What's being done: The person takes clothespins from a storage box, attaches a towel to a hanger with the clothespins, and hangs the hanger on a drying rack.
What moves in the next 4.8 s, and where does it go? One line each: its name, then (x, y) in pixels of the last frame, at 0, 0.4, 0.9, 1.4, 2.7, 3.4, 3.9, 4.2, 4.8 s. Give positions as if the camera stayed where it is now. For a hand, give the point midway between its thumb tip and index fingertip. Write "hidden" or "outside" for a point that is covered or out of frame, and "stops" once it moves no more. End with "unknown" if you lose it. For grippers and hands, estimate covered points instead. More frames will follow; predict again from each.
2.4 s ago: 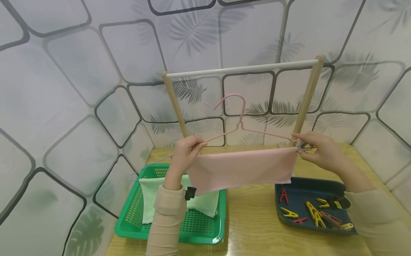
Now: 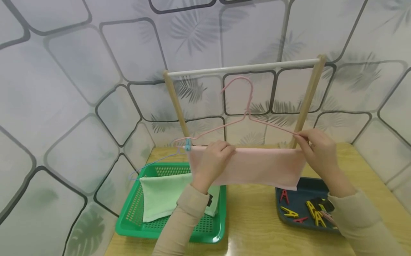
pink wire hanger: (247, 117) (245, 118) (247, 119) (252, 117) (286, 90) (288, 90) (286, 94) (285, 97) (282, 99)
pink towel: (247, 166) (245, 166) (250, 171) (254, 167) (286, 149) (287, 148) (285, 149) (284, 148) (280, 148)
left hand: (235, 150) (230, 148) (212, 131) (215, 131) (249, 104) (252, 103) (252, 106) stops
right hand: (294, 135) (292, 138) (294, 138) (302, 136) (336, 113) (338, 113) (332, 117) (329, 121) (322, 125)

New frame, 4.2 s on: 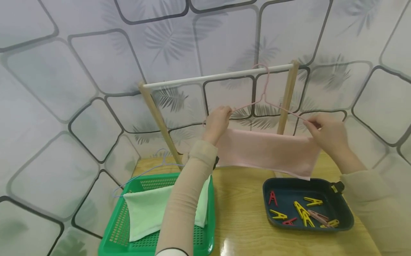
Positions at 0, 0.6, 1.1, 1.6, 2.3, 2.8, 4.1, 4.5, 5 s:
pink towel: (266, 151) (263, 151) (263, 150) (263, 150) (263, 147) (262, 144) (258, 143) stops
left hand: (232, 113) (230, 112) (234, 111) (234, 111) (233, 113) (229, 127) (217, 157) (212, 162) (198, 166)
right hand: (305, 122) (300, 127) (300, 129) (300, 131) (299, 132) (299, 132) (300, 150) (293, 159) (286, 174)

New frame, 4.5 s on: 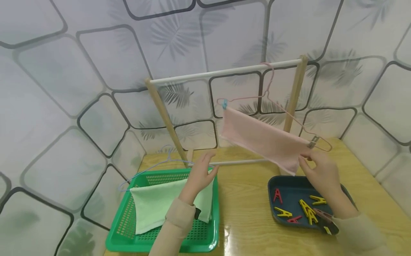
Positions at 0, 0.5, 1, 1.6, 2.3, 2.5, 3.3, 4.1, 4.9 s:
left hand: (217, 159) (203, 163) (178, 166) (148, 175) (129, 184) (126, 187) (127, 193) stops
right hand: (300, 157) (293, 172) (290, 187) (291, 200) (295, 200) (295, 201) (290, 206) (287, 212) (288, 214)

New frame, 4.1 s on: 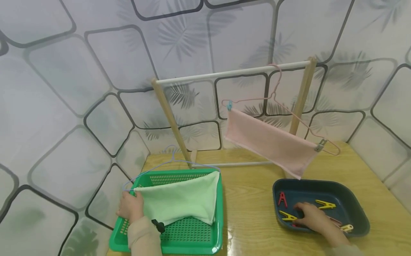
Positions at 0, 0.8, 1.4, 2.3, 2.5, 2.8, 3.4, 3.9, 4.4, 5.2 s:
yellow clothespin: (311, 210) (311, 210) (311, 210) (311, 210) (311, 210) (311, 210) (309, 208) (304, 206) (305, 200) (303, 207)
yellow clothespin: (288, 217) (288, 217) (289, 210) (292, 206) stops
yellow clothespin: (326, 205) (326, 205) (326, 205) (326, 205) (326, 205) hidden hidden hidden hidden (313, 199)
right hand: (292, 216) (293, 218) (295, 215) (298, 213) (300, 210) (309, 206) (307, 211) (303, 207) (304, 201) (303, 215)

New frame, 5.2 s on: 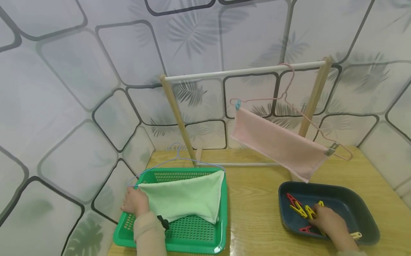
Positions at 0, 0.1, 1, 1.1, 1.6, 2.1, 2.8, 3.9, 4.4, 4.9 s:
left hand: (135, 189) (135, 189) (135, 189) (135, 189) (135, 189) (134, 189) (148, 169) (168, 164) (167, 167) (163, 165)
right hand: (310, 219) (310, 220) (313, 215) (312, 215) (313, 212) stops

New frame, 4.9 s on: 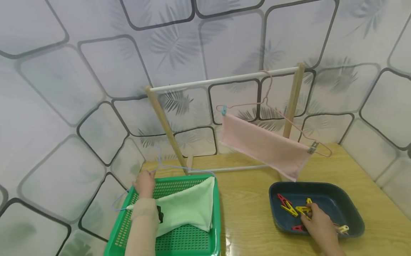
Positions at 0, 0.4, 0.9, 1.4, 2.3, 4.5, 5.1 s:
blue wire hanger: (161, 167) (156, 168) (157, 172) (147, 161) (179, 142) (211, 145) (215, 148)
light green towel: (176, 208) (174, 208) (173, 207) (170, 196) (212, 190) (226, 187) (227, 189)
yellow clothespin: (302, 210) (303, 210) (302, 209) (302, 209) (304, 210) hidden (293, 167)
left hand: (153, 174) (148, 177) (151, 180) (141, 171) (170, 151) (199, 153) (202, 154)

